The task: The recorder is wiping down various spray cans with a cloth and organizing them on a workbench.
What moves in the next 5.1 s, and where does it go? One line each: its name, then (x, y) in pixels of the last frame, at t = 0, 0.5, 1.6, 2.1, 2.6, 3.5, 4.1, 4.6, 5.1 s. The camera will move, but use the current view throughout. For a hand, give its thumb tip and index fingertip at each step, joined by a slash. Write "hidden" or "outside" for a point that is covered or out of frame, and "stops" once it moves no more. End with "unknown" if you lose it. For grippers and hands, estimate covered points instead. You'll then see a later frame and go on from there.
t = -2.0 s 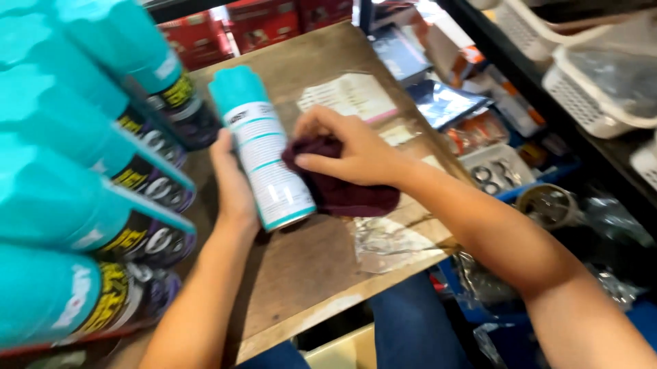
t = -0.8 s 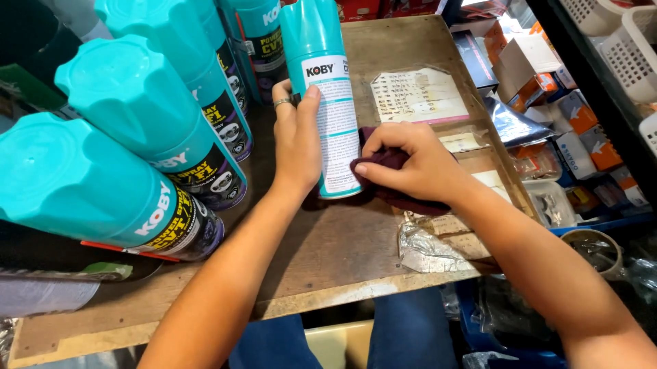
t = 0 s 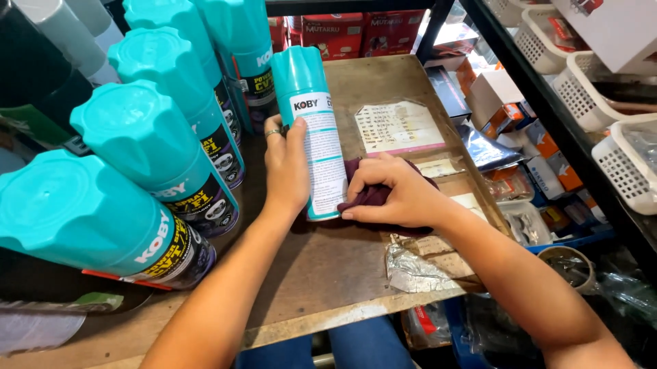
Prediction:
maroon cloth: (388, 195) (393, 186) (383, 197) (388, 195) (386, 205) (382, 207) (388, 202) stops
left hand: (301, 118)/(295, 117) (301, 119)/(294, 117) (302, 120)/(292, 118) (301, 120)/(291, 118) (302, 119)/(293, 118) (303, 119)/(294, 117) (307, 123)/(297, 120) (310, 125)/(295, 114) (313, 125)/(296, 112)
right hand: (343, 217)/(351, 205) (331, 210)/(351, 196) (371, 215)/(367, 172) (402, 192)/(385, 168) (386, 192)/(375, 185) (347, 221)/(356, 189) (335, 220)/(343, 161) (338, 225)/(340, 165) (337, 220)/(337, 163)

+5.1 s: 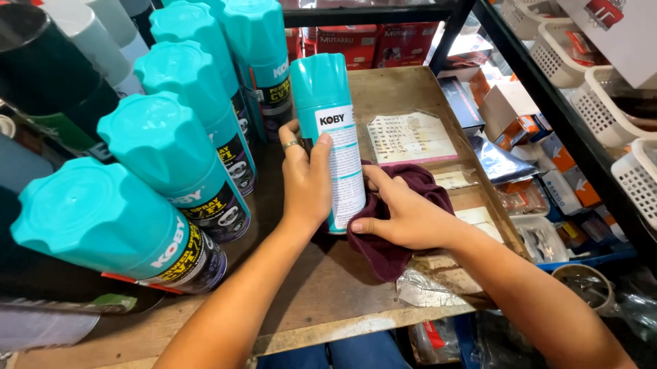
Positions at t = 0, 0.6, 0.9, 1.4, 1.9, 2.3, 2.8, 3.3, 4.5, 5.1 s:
left hand: (325, 138)/(309, 124) (319, 133)/(307, 124) (316, 135)/(304, 124) (307, 131)/(304, 127) (311, 131)/(309, 130) (316, 132)/(310, 128) stops
right hand: (347, 232)/(347, 174) (360, 228)/(353, 170) (355, 229)/(348, 166) (354, 226)/(334, 169) (356, 226)/(337, 178) (353, 230)/(340, 178) (360, 228)/(344, 177) (352, 232)/(342, 178) (345, 230)/(344, 181) (350, 200)/(343, 177)

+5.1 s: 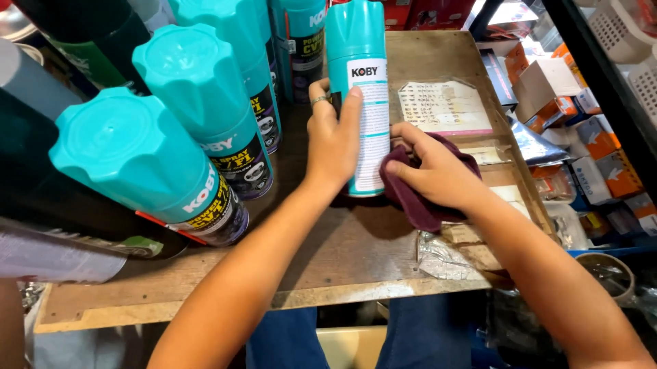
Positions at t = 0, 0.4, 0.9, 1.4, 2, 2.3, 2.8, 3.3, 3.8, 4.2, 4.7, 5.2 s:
left hand: (356, 91)/(339, 85) (341, 84)/(337, 90) (342, 86)/(338, 92) stops
right hand: (380, 167)/(374, 142) (381, 186)/(373, 145) (380, 181)/(378, 144) (379, 194)/(374, 141) (380, 188)/(375, 139) (381, 193)/(374, 136) (379, 192)/(371, 132) (389, 184)/(377, 132) (387, 185)/(379, 135) (377, 195)/(372, 135) (379, 197)/(373, 136) (384, 196)/(373, 133)

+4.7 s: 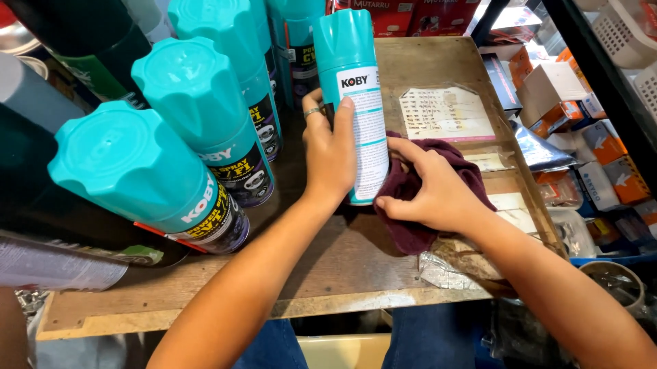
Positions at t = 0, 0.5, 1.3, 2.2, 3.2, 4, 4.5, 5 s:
left hand: (347, 102)/(335, 91) (347, 102)/(333, 92) (349, 105)/(331, 94) (344, 104)/(323, 86) (364, 111)/(334, 83) (360, 104)/(337, 84) (360, 104)/(336, 85) (353, 101)/(335, 86)
right hand: (382, 209)/(376, 147) (387, 208)/(376, 145) (361, 214)/(378, 143) (377, 211)/(369, 139) (363, 215)/(376, 142) (377, 185)/(376, 148) (377, 207)/(373, 151) (379, 199)/(374, 150)

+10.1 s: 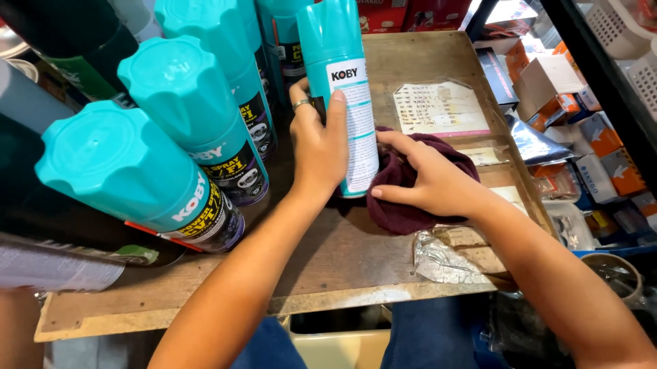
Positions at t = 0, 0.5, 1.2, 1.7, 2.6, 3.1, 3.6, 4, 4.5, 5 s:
maroon cloth: (419, 183) (412, 183) (401, 175) (413, 182) (420, 182) stops
right hand: (376, 193)/(370, 139) (364, 192)/(364, 190) (382, 187)/(385, 200) (368, 195)/(365, 199) (383, 189)/(388, 186) (375, 189)/(378, 168) (353, 199)/(372, 133) (361, 196)/(364, 131) (365, 196)/(361, 133) (372, 195)/(364, 134)

